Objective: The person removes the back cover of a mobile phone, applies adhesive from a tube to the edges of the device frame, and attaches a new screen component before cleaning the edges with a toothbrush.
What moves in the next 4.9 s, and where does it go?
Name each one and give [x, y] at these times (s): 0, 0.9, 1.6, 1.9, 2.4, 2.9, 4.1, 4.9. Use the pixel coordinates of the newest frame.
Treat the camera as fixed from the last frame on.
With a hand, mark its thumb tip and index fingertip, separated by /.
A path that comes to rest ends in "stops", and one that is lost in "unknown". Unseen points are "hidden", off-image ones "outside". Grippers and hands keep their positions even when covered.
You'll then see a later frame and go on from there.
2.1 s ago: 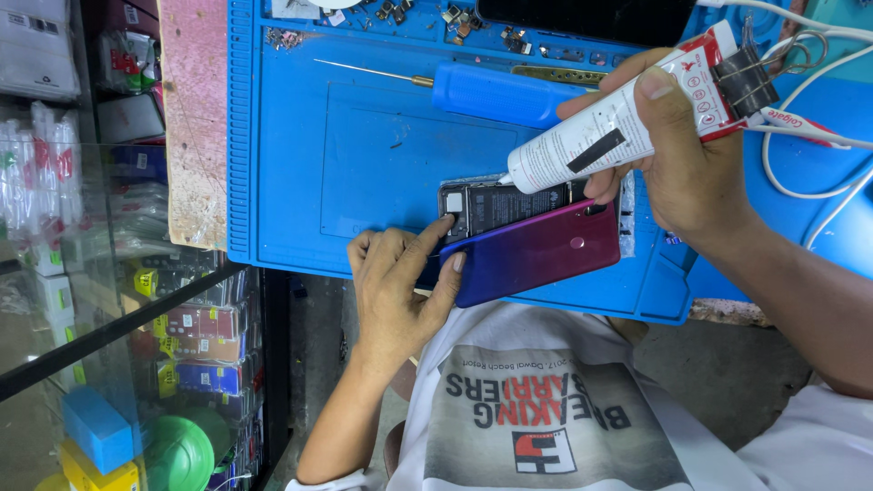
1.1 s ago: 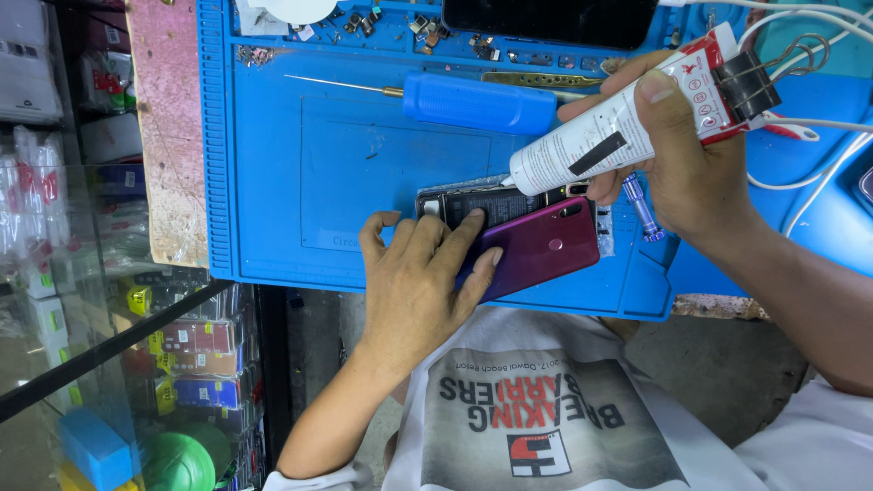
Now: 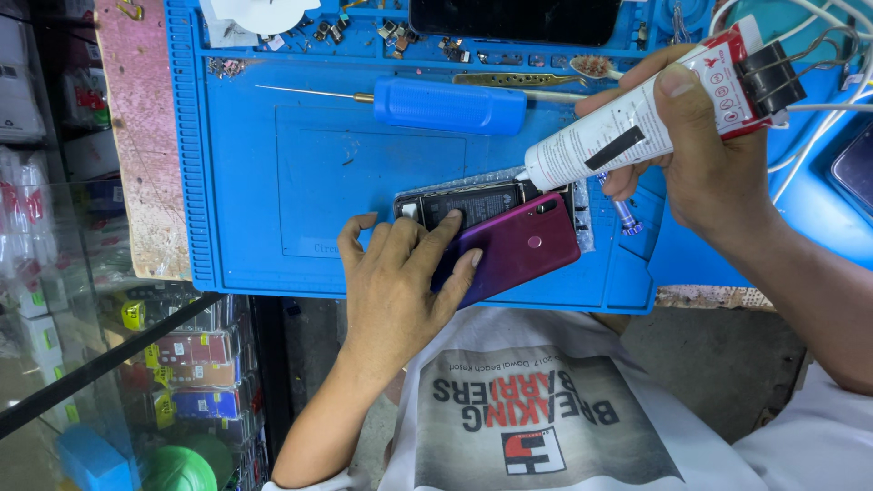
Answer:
white and red adhesive tube with binder clip: [644, 120] [692, 121] [724, 149] [730, 173] [726, 199] [728, 172] [729, 220] [735, 251]
magenta and blue phone back cover: [496, 254] [498, 249] [498, 248] [499, 247] [491, 244] [478, 226] [472, 214] [476, 204]
black smartphone body: [483, 207] [483, 208] [479, 206] [478, 203] [498, 237] stops
left hand: [476, 257]/[454, 217] [478, 256]/[457, 211] [493, 277]/[450, 211] [495, 307]/[456, 212] [475, 303]/[449, 210] [458, 289]/[435, 195] [449, 274]/[431, 181] [443, 268]/[437, 170]
right hand: [673, 78]/[626, 105] [727, 79]/[680, 86] [761, 121]/[713, 117] [771, 154]/[732, 132] [767, 179]/[730, 167] [773, 155]/[725, 138] [769, 205]/[727, 187] [769, 235]/[731, 220]

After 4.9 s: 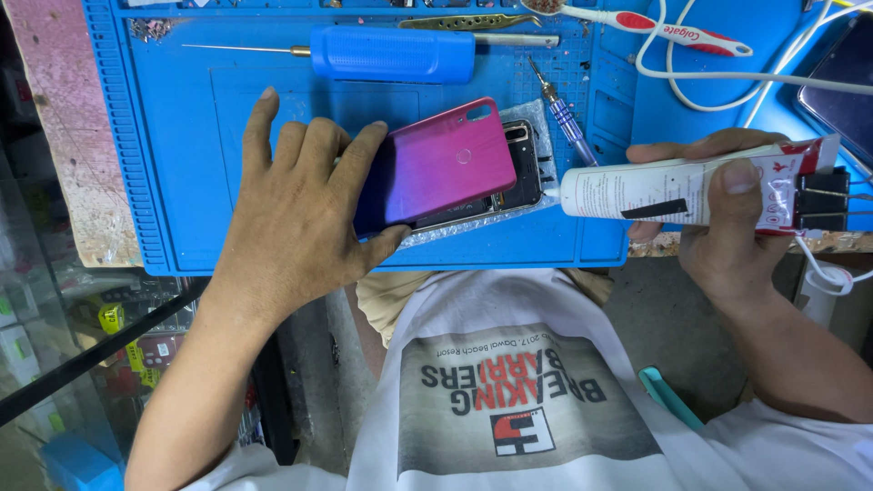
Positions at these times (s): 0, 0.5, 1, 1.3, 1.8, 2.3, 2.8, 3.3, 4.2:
white and red adhesive tube with binder clip: [693, 191] [684, 219] [525, 273] [500, 266] [491, 272] [498, 272] [508, 275] [538, 272] [590, 263]
magenta and blue phone back cover: [428, 168] [430, 169] [401, 159] stops
left hand: [398, 238]/[377, 129] [393, 232]/[386, 120] [319, 184]/[281, 116] [344, 269]/[308, 230] [397, 290]/[321, 233] [368, 259]/[337, 237] [370, 255]/[341, 230] stops
right hand: [724, 169]/[688, 160] [740, 211]/[702, 185] [557, 291]/[552, 244] [521, 285]/[522, 237] [493, 281]/[482, 254] [518, 288]/[525, 243] [519, 283]/[536, 236] [566, 288]/[571, 243] [594, 264]/[568, 257]

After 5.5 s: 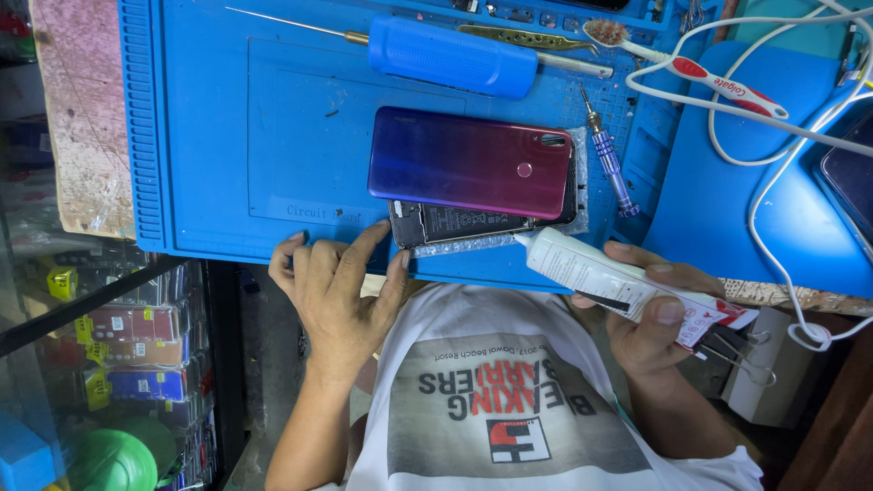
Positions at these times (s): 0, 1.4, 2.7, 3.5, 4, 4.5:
white and red adhesive tube with binder clip: [628, 286] [707, 285] [558, 227] [528, 175] [524, 189] [527, 182]
left hand: [410, 255]/[385, 228] [414, 256]/[387, 227] [351, 181]/[354, 128] [314, 142]/[304, 88] stops
right hand: [640, 291]/[630, 270] [740, 293]/[746, 266] [590, 237]/[593, 188] [551, 171]/[558, 129] [546, 188]/[561, 143] [548, 185]/[563, 140]

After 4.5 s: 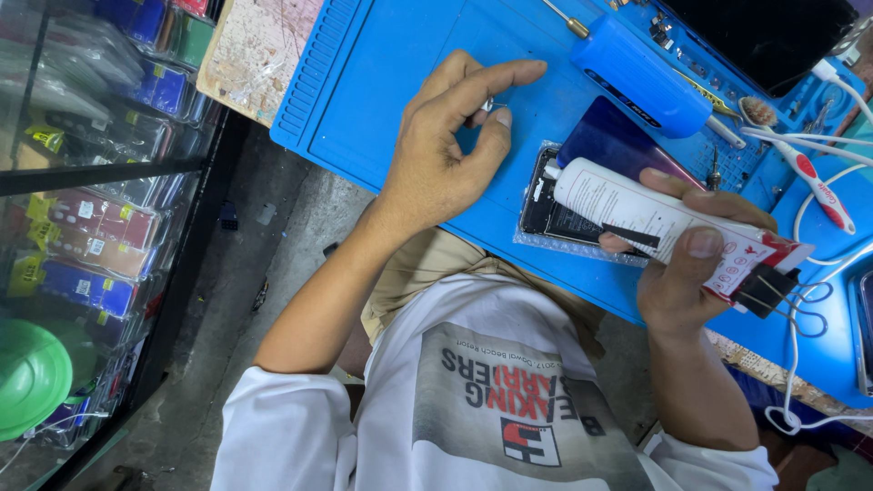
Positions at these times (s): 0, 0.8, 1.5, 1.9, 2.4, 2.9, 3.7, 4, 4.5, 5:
white and red adhesive tube with binder clip: [666, 225] [653, 242] [651, 257] [643, 273] [644, 276] [637, 289] [707, 270] [685, 257] [693, 254] [685, 256]
small white tube cap: [487, 105] [473, 109] [472, 107] [476, 108] [477, 106] [475, 105] [484, 124] [586, 215] [614, 219] [599, 230]
left hand: [501, 121]/[532, 75] [492, 123]/[524, 69] [493, 123]/[525, 68] [495, 122]/[527, 66] [495, 121]/[526, 67] [493, 116]/[520, 70] [487, 145]/[489, 117] [570, 213]/[582, 205] [596, 216]/[610, 207] [580, 231]/[590, 216]
right hand: [701, 231]/[706, 202] [682, 247]/[690, 212] [679, 260]/[685, 229] [677, 279]/[679, 250] [673, 284]/[678, 251] [664, 294]/[670, 261] [799, 283]/[737, 254] [764, 261]/[729, 236] [772, 255]/[740, 230] [760, 260]/[729, 234]

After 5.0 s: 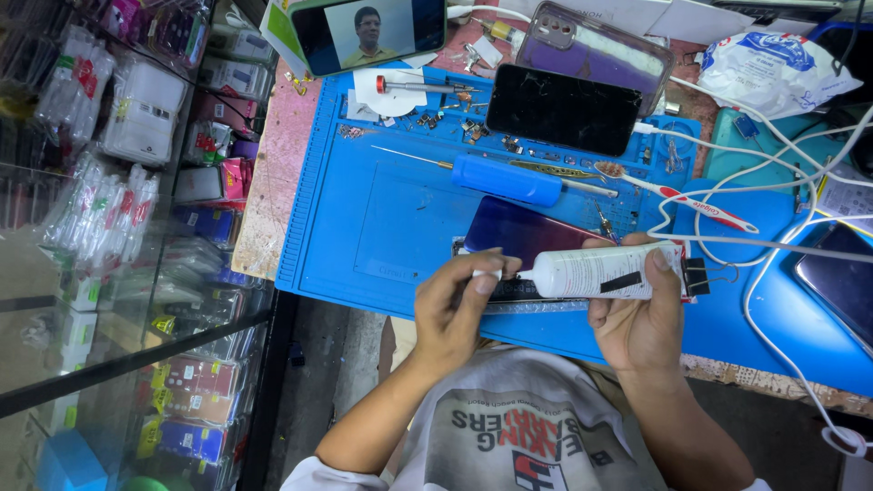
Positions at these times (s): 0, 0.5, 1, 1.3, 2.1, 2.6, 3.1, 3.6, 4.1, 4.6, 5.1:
white and red adhesive tube with binder clip: [608, 271] [519, 331] [371, 202] [372, 199] stops
magenta and blue phone back cover: [532, 236] [532, 236] [541, 242] [535, 247] [535, 270] [539, 267] [539, 267] [560, 267] [541, 263] [539, 268] [544, 273]
black smartphone body: [518, 289] [518, 289] [518, 289] [518, 289] [533, 274] [536, 272] [536, 272] [556, 271] [540, 266] [537, 271] [542, 276]
small white tube cap: [487, 274] hidden hidden hidden [301, 242] stops
left hand: [486, 278]/[496, 265] [484, 379]/[473, 309] [358, 243]/[333, 201] [377, 250]/[341, 196] [499, 313]/[499, 253] [504, 309]/[502, 249] [507, 305]/[507, 246] [555, 302]/[563, 250] [514, 289]/[525, 247] [509, 307]/[518, 263] [502, 309]/[504, 274]
right hand: [660, 256]/[630, 244] [546, 337]/[524, 290] [554, 293]/[573, 223] [554, 294]/[563, 220] [594, 312]/[601, 220] [593, 302]/[595, 235] [594, 294]/[592, 243] [590, 292]/[590, 236] [628, 260]/[649, 258] [582, 304]/[575, 279] [570, 311]/[564, 271]

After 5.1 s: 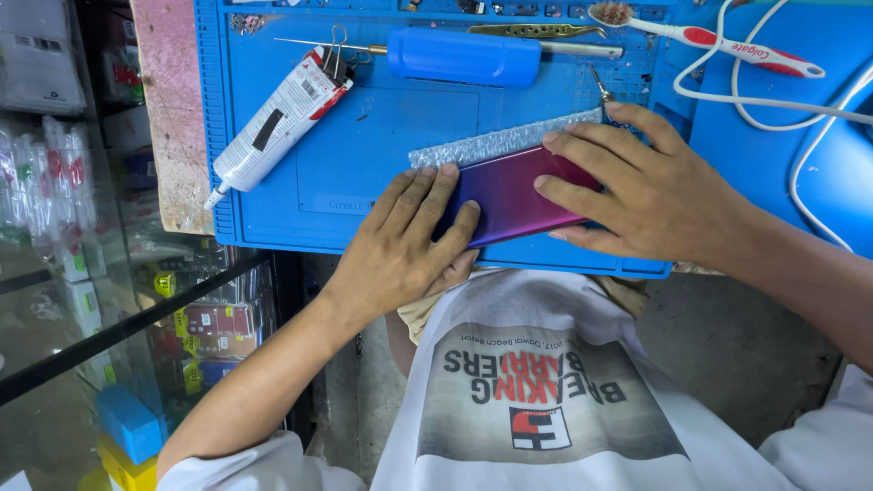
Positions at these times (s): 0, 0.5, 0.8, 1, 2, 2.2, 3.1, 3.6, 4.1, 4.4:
magenta and blue phone back cover: [521, 194] [511, 196] [507, 192] [521, 160] [536, 203] [540, 212] [400, 211] [413, 201] [418, 197] [443, 188]
black smartphone body: [521, 196] [511, 200] [507, 196] [521, 185] [544, 201] [543, 226] [401, 213] [412, 204] [417, 203] [442, 191]
left hand: [474, 246]/[469, 205] [456, 237]/[468, 197] [447, 226]/[463, 186] [452, 208]/[445, 169] [454, 218]/[463, 175] [474, 252]/[468, 204] [352, 178]/[410, 151] [398, 176]/[413, 149] [445, 184]/[423, 141] [472, 212]/[417, 130]
right hand: [559, 235]/[546, 188] [559, 205]/[537, 182] [568, 206]/[545, 175] [579, 190]/[573, 154] [583, 179]/[559, 139] [593, 239]/[579, 147] [474, 245]/[476, 213] [470, 251]/[478, 208] [487, 236]/[483, 208] [510, 224]/[512, 197]

